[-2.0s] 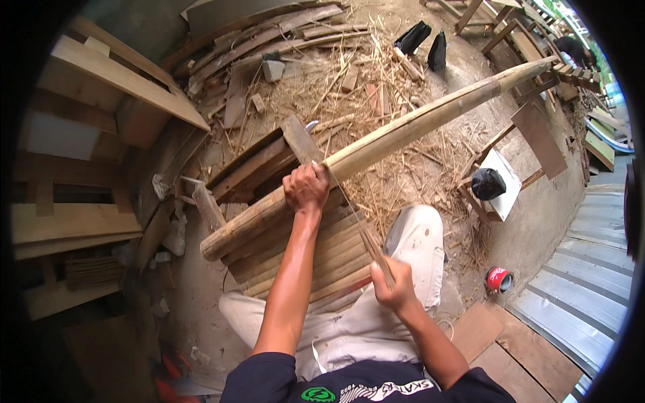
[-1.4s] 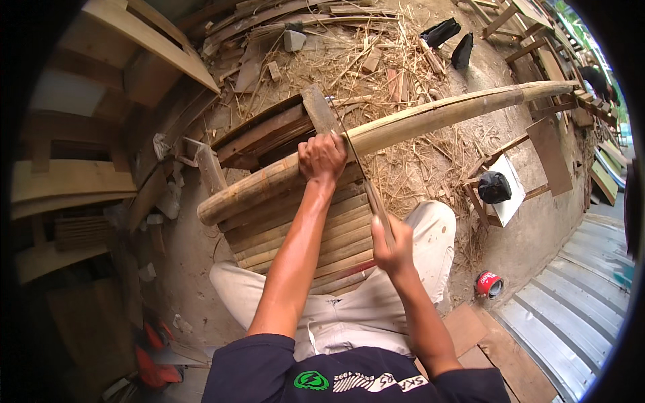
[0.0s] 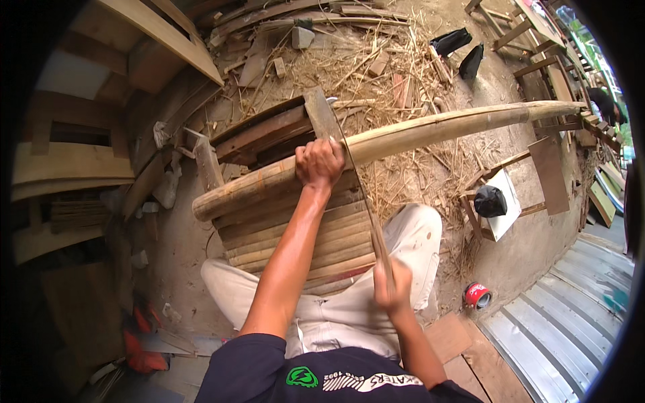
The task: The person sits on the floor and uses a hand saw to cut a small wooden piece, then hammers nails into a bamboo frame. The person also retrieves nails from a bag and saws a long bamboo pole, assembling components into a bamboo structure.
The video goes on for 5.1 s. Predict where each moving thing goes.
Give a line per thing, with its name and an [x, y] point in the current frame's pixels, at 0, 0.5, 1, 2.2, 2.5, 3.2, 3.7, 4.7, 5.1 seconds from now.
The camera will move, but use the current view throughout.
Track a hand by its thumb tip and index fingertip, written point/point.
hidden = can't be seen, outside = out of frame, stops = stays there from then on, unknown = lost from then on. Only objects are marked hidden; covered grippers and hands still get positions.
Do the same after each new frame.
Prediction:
long bamboo pole: [433, 129] [445, 126] [454, 129] [438, 128] [435, 129] [436, 129] [432, 130] [441, 137] [439, 131]
hand saw with wooden handle: [369, 210] [386, 135] [395, 229] [371, 233] [357, 200] [366, 199] [356, 175] [406, 226] [534, 144]
left hand: [332, 140]/[329, 149] [333, 135]/[329, 142] [335, 168]/[316, 138] [326, 144]/[314, 159] [323, 146]/[314, 160] [326, 149]/[315, 164] [326, 152]/[317, 167] [321, 160]/[314, 165] [333, 158]/[319, 166]
right hand: [376, 257]/[374, 257] [383, 205]/[382, 210] [378, 277]/[380, 281] [371, 282]/[373, 287] [364, 260]/[363, 258] [371, 252]/[375, 255] [364, 236]/[365, 238] [415, 270]/[412, 260] [529, 182]/[522, 198]

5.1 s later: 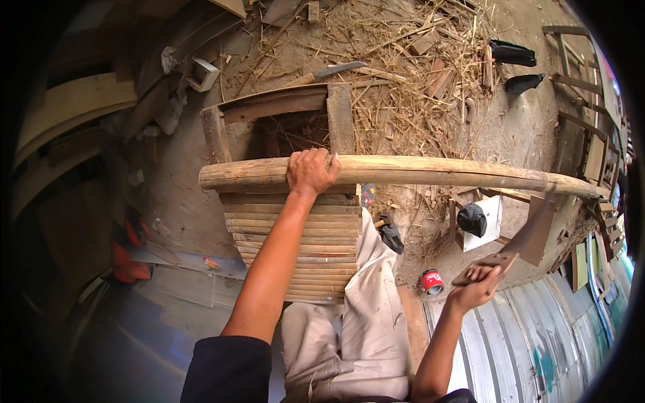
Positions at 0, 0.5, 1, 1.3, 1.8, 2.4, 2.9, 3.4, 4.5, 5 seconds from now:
long bamboo pole: [448, 171] [467, 207] [440, 291] [433, 321] [400, 366] [368, 268] [344, 259] [330, 190] [314, 162] [315, 199]
hand saw with wooden handle: [519, 242] [452, 215] hidden hidden hidden hidden hidden hidden [385, 254] [362, 216]
left hand: [339, 158]/[324, 158] [342, 228]/[328, 200] [329, 324]/[313, 313] [322, 343]/[303, 339] [322, 357]/[295, 351] [328, 347]/[306, 337] [327, 356]/[306, 346] [337, 312]/[320, 305] [333, 290]/[310, 278] [344, 325]/[322, 320]
right hand: [492, 267]/[480, 273] [458, 213]/[442, 207] [443, 273]/[431, 259] [440, 303]/[423, 290] [427, 346]/[400, 336] [389, 253]/[359, 243] [350, 304]/[342, 296] [340, 229]/[343, 230] [369, 261]/[375, 259] [327, 232]/[348, 228]

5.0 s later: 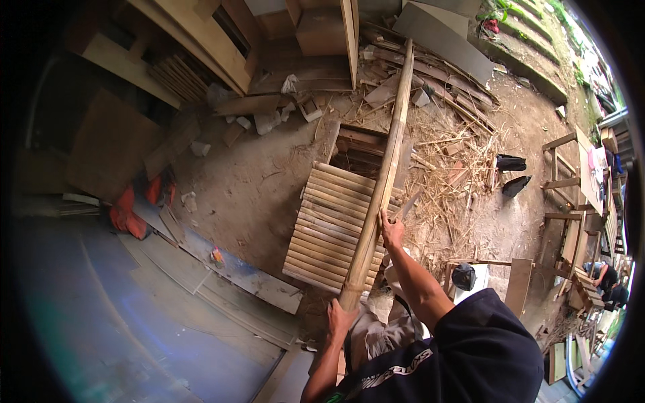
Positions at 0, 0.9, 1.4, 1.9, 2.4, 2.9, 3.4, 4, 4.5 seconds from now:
long bamboo pole: [383, 186] [400, 163] [414, 85] [328, 125] [178, 223] [132, 143] [238, 238] [284, 275] [316, 263]
hand saw with wooden handle: [403, 211] [396, 218] [437, 174] [409, 166] [366, 198] [426, 210] [460, 236] [440, 225] [433, 173]
left hand: [359, 306]/[338, 300] [340, 313]/[310, 302] [355, 279]/[336, 264] [151, 182]/[193, 84] unknown
right hand: [381, 212]/[389, 224] [377, 217]/[373, 220] [376, 209]/[391, 190] [337, 267]/[363, 230] [332, 294]/[350, 250] [392, 252]/[401, 234] [427, 242]/[420, 251] [406, 228]/[408, 231] [402, 213]/[413, 209]

